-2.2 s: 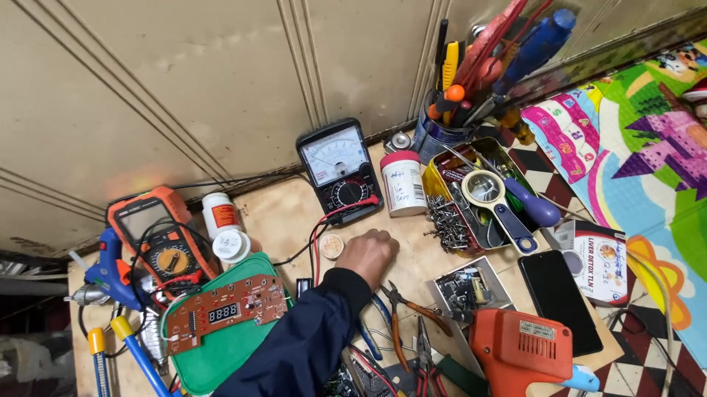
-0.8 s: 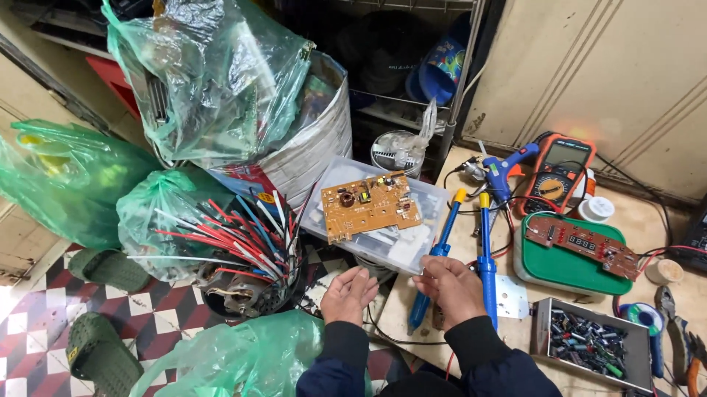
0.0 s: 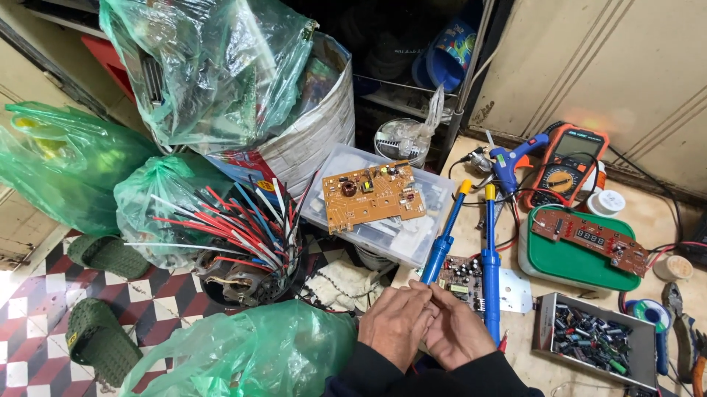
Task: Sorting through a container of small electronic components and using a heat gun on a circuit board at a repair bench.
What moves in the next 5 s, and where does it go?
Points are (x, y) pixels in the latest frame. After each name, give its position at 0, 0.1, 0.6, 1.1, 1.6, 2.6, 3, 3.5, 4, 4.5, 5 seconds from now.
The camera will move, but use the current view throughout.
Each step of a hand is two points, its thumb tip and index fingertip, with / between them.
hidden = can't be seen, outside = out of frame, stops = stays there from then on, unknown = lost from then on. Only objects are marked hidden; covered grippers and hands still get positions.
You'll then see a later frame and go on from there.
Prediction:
orange-brown circuit board: (372, 195) (372, 195) (372, 195) (372, 195) (370, 190) (374, 189) (374, 190) (445, 217) (502, 280) stops
left hand: (430, 309)/(427, 289) (423, 307)/(423, 289) (343, 245)/(345, 242) (345, 237)/(349, 237) (350, 233)/(349, 238) (352, 261)/(351, 254) (333, 219)/(318, 216) (403, 253)/(388, 242) (427, 291)/(423, 288) (357, 229)/(353, 233) (360, 218)/(357, 229)
right hand: (433, 283)/(412, 282) (430, 286)/(417, 285) (442, 287)/(429, 282) (459, 293)/(443, 284) (443, 285)/(428, 278) (462, 269)/(452, 274) (447, 190)/(439, 190) (537, 233)/(527, 227) (598, 310)/(591, 306) (427, 267)/(416, 273) (407, 272)/(401, 254)

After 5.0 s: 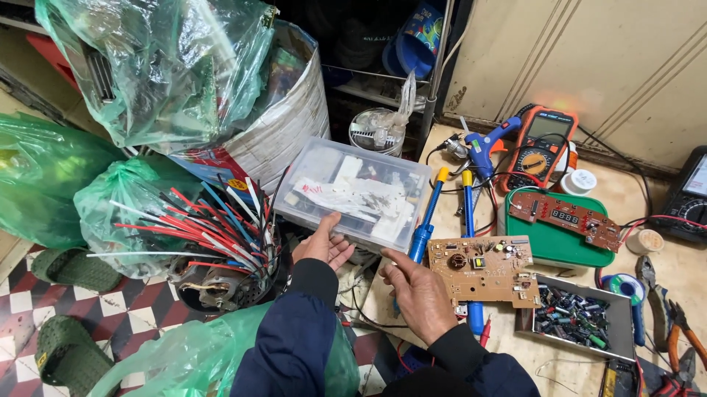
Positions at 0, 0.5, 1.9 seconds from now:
clear plastic box lid with white label: (352, 194) (355, 194) (348, 177)
left hand: (339, 216)/(336, 227) (339, 215)/(334, 225) (329, 194)/(327, 208)
right hand: (389, 268)/(382, 249) (388, 278)/(382, 248) (402, 249)/(397, 224)

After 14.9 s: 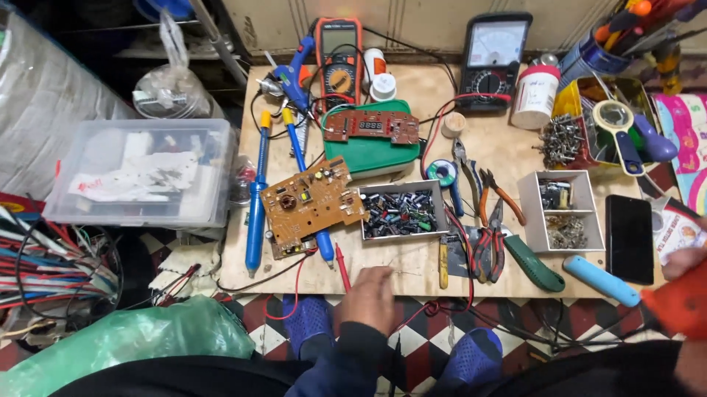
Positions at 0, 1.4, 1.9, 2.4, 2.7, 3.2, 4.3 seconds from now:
orange soldering heat gun: (679, 303) (541, 325) outside (649, 293) (525, 305) (495, 300) (498, 301)
thin piece of solder wire: (409, 271) hidden (413, 255) stops
left hand: (383, 281)/(387, 272) (408, 282)/(405, 272) (403, 275)/(395, 277) (401, 272)/(392, 275) (403, 272)/(394, 274) stops
right hand: outside/(694, 237) (489, 334)/(499, 336) outside (586, 303)/(613, 282) (497, 328)/(507, 306) (470, 322)/(476, 317) (471, 321)/(481, 295)

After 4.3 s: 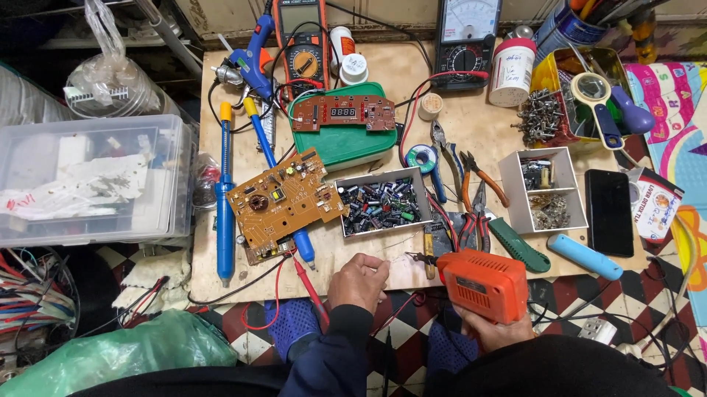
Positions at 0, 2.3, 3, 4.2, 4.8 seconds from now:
orange-brown circuit board: (284, 203) (262, 201) (267, 204) (241, 186) (238, 213)
orange soldering heat gun: (484, 285) hidden (534, 209) stops
thin piece of solder wire: (394, 247) (374, 257) stops
left hand: (387, 261)/(382, 270) (274, 252)/(231, 206) (260, 260)/(234, 243) (224, 233)/(227, 222) (233, 258)/(228, 244)
right hand: (458, 307)/(467, 280) (487, 195)/(485, 163) (382, 253)/(391, 217) (386, 273)/(388, 232) (381, 276)/(387, 242)

